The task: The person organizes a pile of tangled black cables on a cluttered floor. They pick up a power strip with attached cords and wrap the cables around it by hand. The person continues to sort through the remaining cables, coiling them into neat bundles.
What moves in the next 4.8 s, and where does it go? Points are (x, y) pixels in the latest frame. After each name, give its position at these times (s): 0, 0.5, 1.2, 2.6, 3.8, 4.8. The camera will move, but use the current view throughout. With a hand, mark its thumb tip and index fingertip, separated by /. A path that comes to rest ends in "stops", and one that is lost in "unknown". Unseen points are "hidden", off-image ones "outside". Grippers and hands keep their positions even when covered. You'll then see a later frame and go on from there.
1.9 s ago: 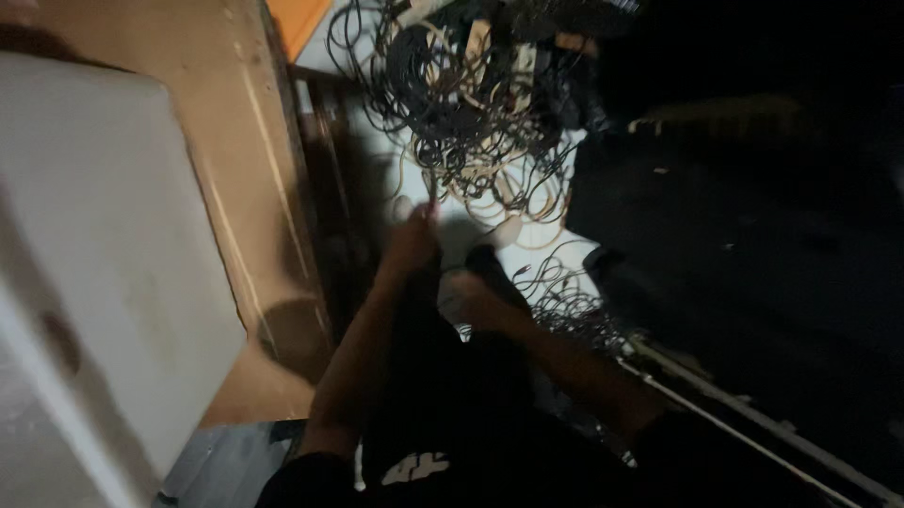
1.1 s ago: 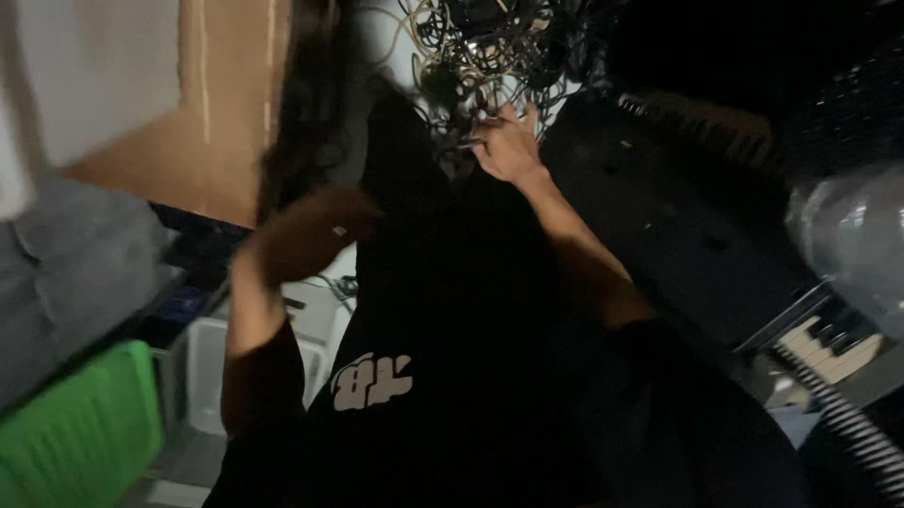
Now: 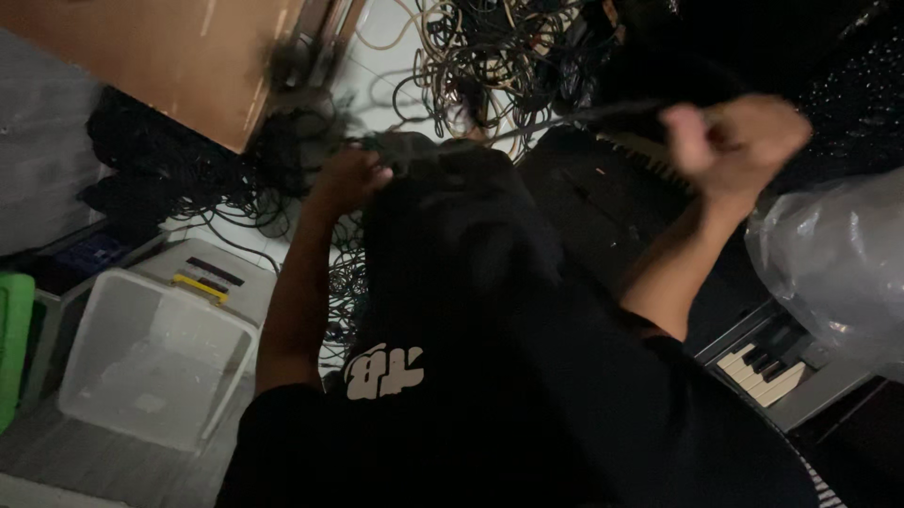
white power strip with black cord: (508, 134) (435, 177) (445, 179) (423, 161) (287, 58) (291, 59)
left hand: (391, 175)/(371, 177) (403, 212)/(388, 213) (405, 210)/(400, 205) (444, 175)/(434, 170) (202, 119)/(200, 134) (257, 102)/(274, 125)
right hand: (665, 112)/(703, 130) (470, 170)/(471, 151) (486, 150)/(494, 155) (426, 147)/(443, 149) outside/(409, 3) outside

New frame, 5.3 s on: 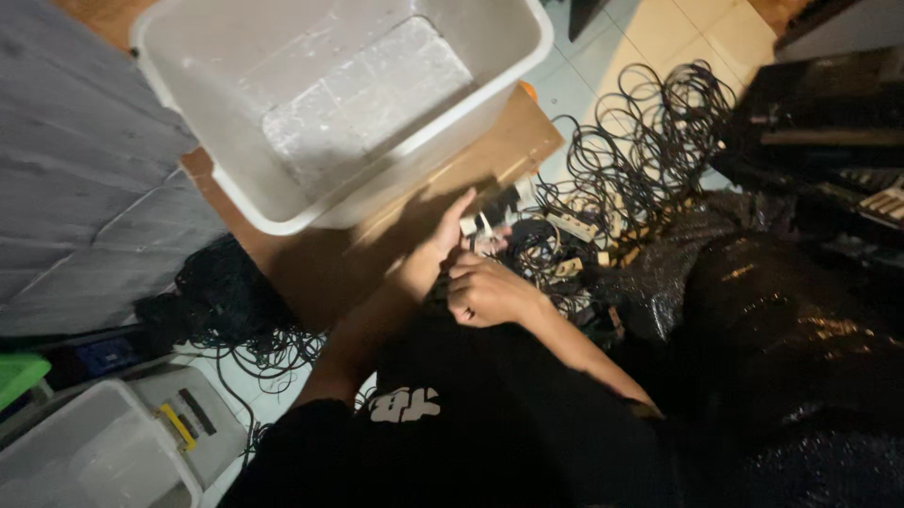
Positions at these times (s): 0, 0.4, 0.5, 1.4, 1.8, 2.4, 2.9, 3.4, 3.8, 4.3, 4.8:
white power strip with black cord: (494, 209) (505, 158) (518, 165) (517, 255) (517, 288) (531, 233) (568, 214) (578, 240) (524, 323) (515, 187) (518, 315)
left hand: (476, 197)/(502, 211) (505, 209)/(498, 155) (520, 215)/(518, 166) (486, 286)/(499, 234) (482, 298)/(495, 257) (503, 265)/(495, 226) (525, 228)/(511, 189) (515, 222)/(520, 214) (502, 278)/(508, 271) (474, 190)/(468, 176) (496, 247)/(499, 253)
right hand: (457, 314)/(470, 309) (526, 255)/(522, 247) (529, 257)/(511, 264) (523, 256)/(521, 243) (526, 226)/(537, 253) (538, 246)/(546, 257) (509, 283)/(498, 305) (496, 272)/(485, 281) (509, 263)/(524, 255) (502, 260)/(487, 272) (516, 246)/(520, 261)

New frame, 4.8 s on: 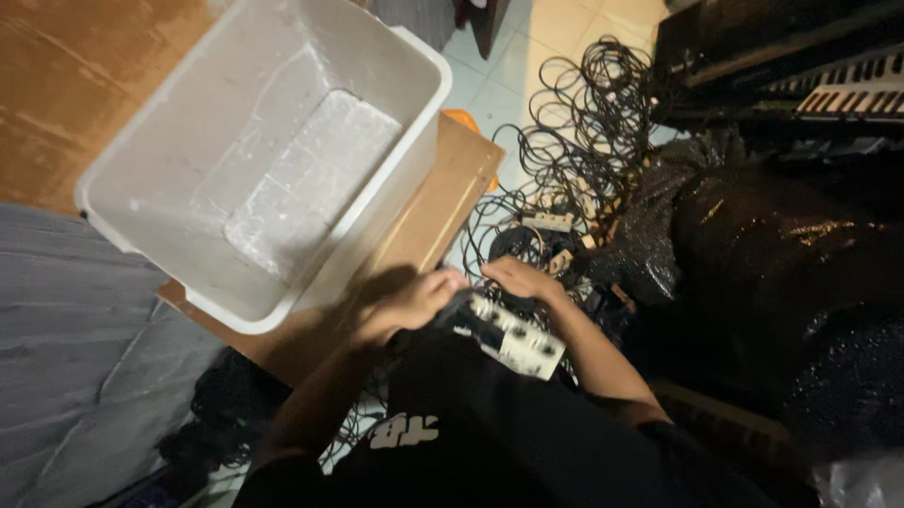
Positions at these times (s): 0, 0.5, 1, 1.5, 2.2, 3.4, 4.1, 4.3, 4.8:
white power strip with black cord: (506, 334) (456, 271) (494, 212) (484, 310) (496, 186) (477, 200) (484, 328) (462, 280) (490, 202)
left hand: (456, 281)/(464, 285) (442, 267)/(433, 252) (416, 223)/(436, 222) (450, 287)/(445, 276) (424, 205)/(429, 194) (412, 228)/(415, 212) (425, 286)/(433, 281) (419, 267)/(417, 254) (406, 222)/(416, 206)
right hand: (481, 270)/(493, 282) (470, 270)/(474, 275) (460, 309)/(459, 323) (481, 267)/(499, 268) (465, 287)/(456, 301) (463, 289)/(458, 311) (469, 250)/(487, 253) (475, 240)/(504, 247) (451, 294)/(445, 309)

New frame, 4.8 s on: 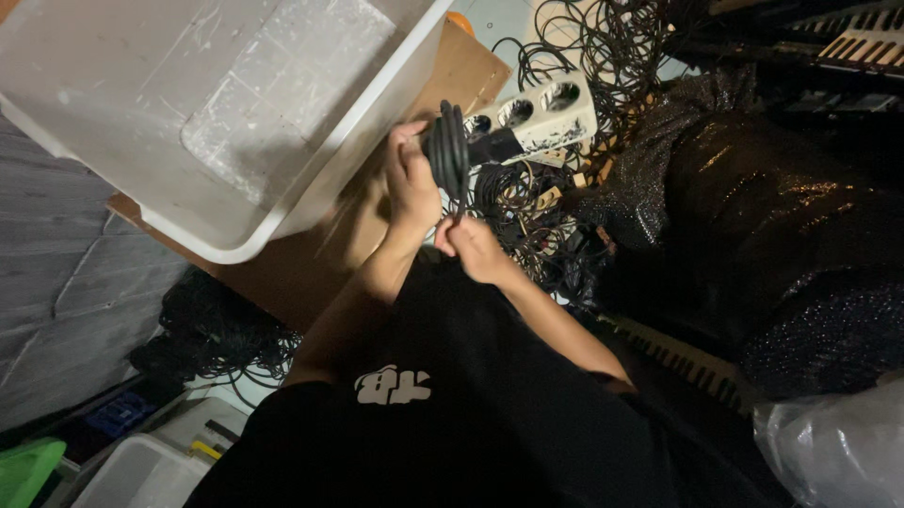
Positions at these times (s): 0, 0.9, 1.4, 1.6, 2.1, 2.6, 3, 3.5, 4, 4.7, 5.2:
white power strip with black cord: (506, 130) (463, 177) (465, 131) (487, 236) (435, 203) (435, 149) (397, 181) (422, 194) (414, 184) (401, 148) (384, 138)
left hand: (411, 144)/(423, 126) (415, 185)/(410, 162) (399, 167)/(396, 144) (416, 204)/(432, 191) (415, 201)/(408, 180) (370, 188)/(368, 167) (364, 220)/(358, 208) (390, 239)/(383, 178) (409, 248)/(392, 168) (398, 216)/(380, 173) (393, 196)/(362, 160)
right hand: (452, 229)/(444, 243) (467, 201)/(468, 203) (442, 237)/(442, 250) (465, 212)/(469, 212) (481, 209)/(494, 211) (446, 208)/(440, 208) (413, 211)/(411, 211) (425, 223)/(425, 220) (429, 218)/(433, 217) (436, 205)/(426, 180) (439, 204)/(440, 164)

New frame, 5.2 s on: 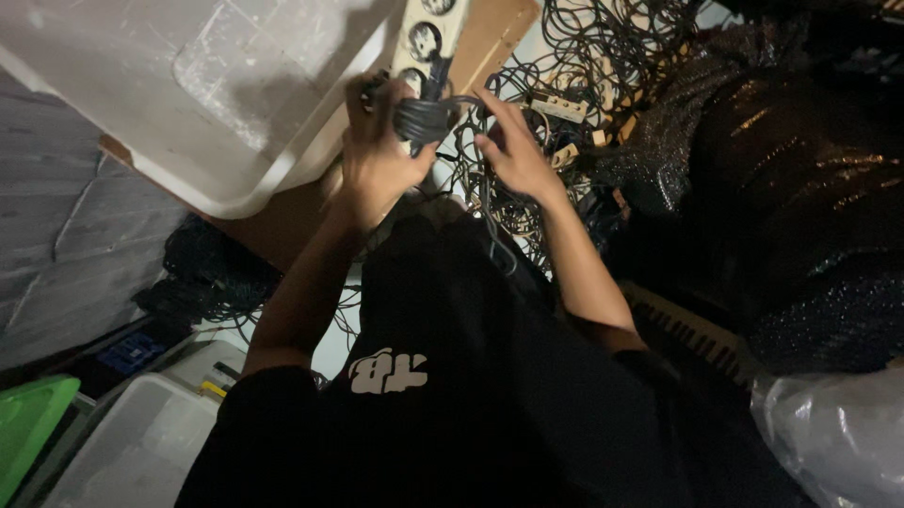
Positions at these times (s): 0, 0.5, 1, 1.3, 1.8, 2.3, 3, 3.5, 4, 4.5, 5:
white power strip with black cord: (424, 63) (434, 44) (477, 54) (438, 46) (405, 40) (473, 77) (475, 74) (472, 104) (481, 92) (494, 192) (455, 171)
left hand: (432, 132)/(404, 87) (446, 109)/(418, 66) (452, 109)/(444, 67) (426, 107)/(413, 71) (400, 97)/(391, 75) (430, 152)/(448, 99) (436, 128)/(423, 38) (447, 162)/(442, 103) (455, 152)/(440, 91) (430, 225)/(466, 169) (437, 194)/(474, 122)
right hand: (475, 144)/(480, 98) (497, 116)/(508, 99) (495, 139)/(500, 130) (511, 127)/(509, 140) (522, 203)/(523, 190) (496, 170)/(486, 199) (466, 207)/(455, 179) (490, 203)/(482, 186) (500, 191)/(487, 195) (472, 174)/(486, 159) (467, 133)/(476, 115)

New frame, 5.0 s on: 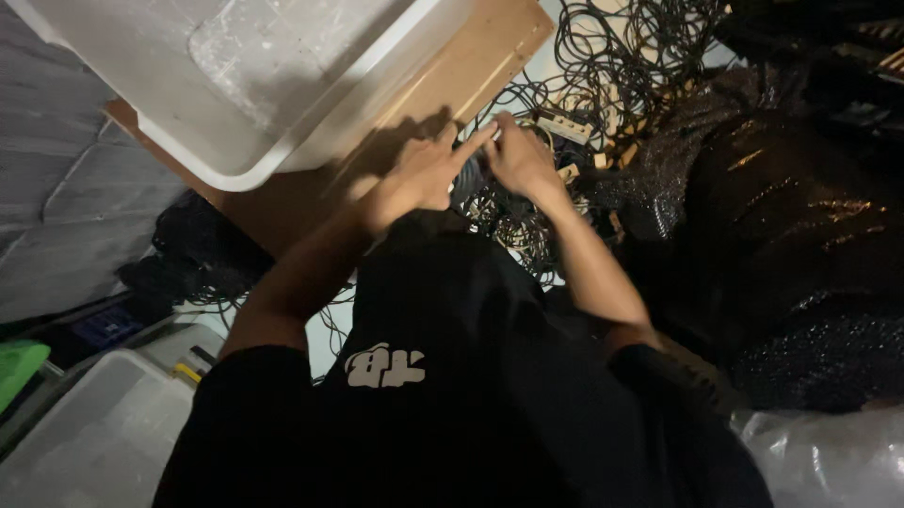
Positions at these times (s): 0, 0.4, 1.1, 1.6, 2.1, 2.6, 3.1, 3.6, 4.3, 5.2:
white power strip with black cord: (465, 176) (498, 115) (489, 114) (485, 221) (478, 150) (498, 123) (466, 100) (504, 234) (432, 118) (453, 128)
left hand: (444, 197)/(489, 130) (459, 164)/(467, 98) (464, 174)/(456, 110) (435, 234)/(478, 181) (441, 198)/(434, 137) (459, 188)/(431, 109) (435, 182)/(416, 95) (436, 241)/(474, 187) (412, 182)/(379, 114) (425, 167)/(412, 115)
right hand: (482, 140)/(491, 123) (503, 157)/(496, 148) (499, 187)/(498, 179) (481, 166)/(493, 162) (485, 191)/(486, 181) (489, 178)/(495, 153) (471, 188)/(465, 188) (484, 188)/(483, 191) (486, 207)/(491, 224) (461, 244)/(473, 264)

